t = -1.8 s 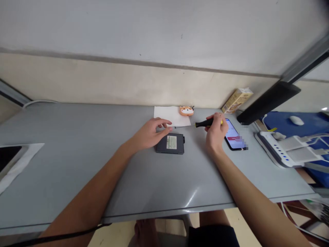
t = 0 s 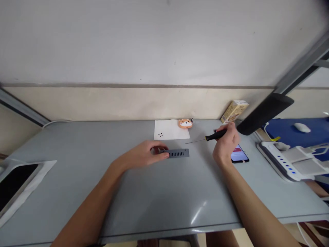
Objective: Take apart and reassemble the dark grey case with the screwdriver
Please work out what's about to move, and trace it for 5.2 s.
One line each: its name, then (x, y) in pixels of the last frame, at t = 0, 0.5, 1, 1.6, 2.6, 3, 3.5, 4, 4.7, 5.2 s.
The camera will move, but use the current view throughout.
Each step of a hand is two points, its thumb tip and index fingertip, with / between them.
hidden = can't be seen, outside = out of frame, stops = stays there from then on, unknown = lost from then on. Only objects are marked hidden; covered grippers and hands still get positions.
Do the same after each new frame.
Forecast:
black and yellow screwdriver: (210, 137) (209, 139) (208, 145) (188, 156) (195, 144) (194, 145) (194, 145) (192, 144) (191, 131) (190, 130)
dark grey case cover with red print: (175, 154) (175, 148) (177, 152) (178, 152) (196, 149) stops
left hand: (169, 156)/(170, 152) (172, 151)/(173, 141) (172, 152)/(175, 144) (170, 147)/(176, 141) (170, 148)/(175, 144) (176, 159)/(179, 149) (176, 159)/(177, 153) stops
right hand: (233, 123)/(217, 133) (228, 125)/(217, 133) (224, 130)/(214, 141) (197, 148)/(190, 155) (208, 132)/(203, 143) (203, 134)/(200, 144) (201, 135)/(198, 144) (201, 134)/(199, 143) (202, 115)/(194, 122) (201, 114)/(193, 123)

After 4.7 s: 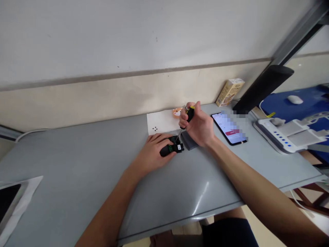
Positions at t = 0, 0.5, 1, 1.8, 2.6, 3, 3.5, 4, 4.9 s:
black and yellow screwdriver: (186, 121) (184, 120) (183, 122) (187, 122) (191, 117) (168, 127) (166, 125) (169, 126) (168, 128)
left hand: (174, 152)/(175, 147) (174, 152)/(174, 147) (173, 153)/(171, 145) (168, 144)/(169, 147) (157, 130)/(163, 129) (154, 138)/(158, 139) (157, 141)/(159, 141) stops
right hand: (196, 101)/(188, 110) (195, 101)/(187, 112) (193, 103)/(187, 116) (200, 101)/(196, 110) (205, 100)/(202, 107) (173, 111)/(174, 119) (174, 108)/(175, 117) (175, 109)/(176, 120) (175, 113)/(176, 121)

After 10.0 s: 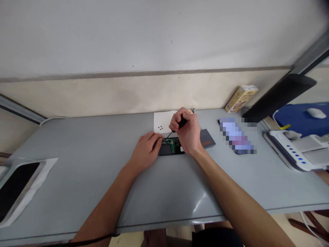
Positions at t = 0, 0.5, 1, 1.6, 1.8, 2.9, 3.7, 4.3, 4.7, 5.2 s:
black and yellow screwdriver: (178, 126) (179, 126) (201, 114) (224, 110) (219, 105) (194, 129) stops
dark grey case cover with red print: (203, 139) (203, 139) (203, 139) (203, 139) (203, 139) (192, 141) stops
green circuit board: (174, 145) (174, 145) (174, 145) (176, 145) (175, 145) (178, 167) stops
small board screw: hidden (164, 138) (175, 125) (179, 127) stops
left hand: (161, 139)/(164, 141) (163, 141)/(164, 140) (176, 124)/(175, 125) (178, 153)/(179, 137) (176, 151)/(179, 134) (158, 149)/(161, 145) (160, 152)/(160, 137) (156, 148)/(158, 135) (149, 141)/(152, 133) (150, 143)/(153, 135)
right hand: (181, 113)/(182, 122) (193, 109)/(192, 118) (221, 101)/(217, 109) (230, 93)/(224, 107) (215, 104)/(213, 111) (187, 135)/(190, 134) (187, 137)/(189, 136) (187, 136)/(189, 135) (185, 133)/(190, 134) (186, 132)/(190, 134)

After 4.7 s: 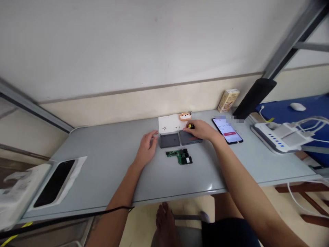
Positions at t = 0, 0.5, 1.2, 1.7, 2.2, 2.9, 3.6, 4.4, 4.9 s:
black and yellow screwdriver: (192, 126) (192, 127) (191, 127) (191, 127) (192, 126) (202, 155) (205, 151) (209, 148) (195, 132)
left hand: (156, 138)/(158, 132) (156, 140)/(158, 134) (157, 142)/(160, 135) (157, 142)/(160, 138) (157, 140)/(159, 135) (162, 148)/(161, 133) stops
right hand: (184, 130)/(188, 131) (185, 130)/(188, 131) (185, 129)/(188, 129) (185, 129)/(189, 130) (185, 129)/(189, 131) (191, 154)/(189, 153) (194, 149)/(194, 151) (199, 144)/(201, 149) (187, 131)/(188, 133)

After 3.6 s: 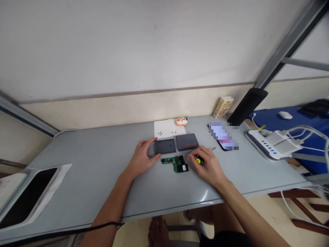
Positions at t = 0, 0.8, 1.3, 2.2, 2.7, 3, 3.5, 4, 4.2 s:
black and yellow screwdriver: (202, 158) (206, 155) (192, 138) (196, 138) (196, 136) (200, 132) (196, 137) (195, 138) (197, 135)
right hand: (192, 156)/(191, 158) (196, 151)/(198, 156) (185, 137)/(185, 139) (190, 137)/(188, 137) (190, 135)/(188, 136) (193, 131)/(190, 132) (188, 135)/(187, 136) (188, 138)/(185, 136) (190, 134)/(188, 136)

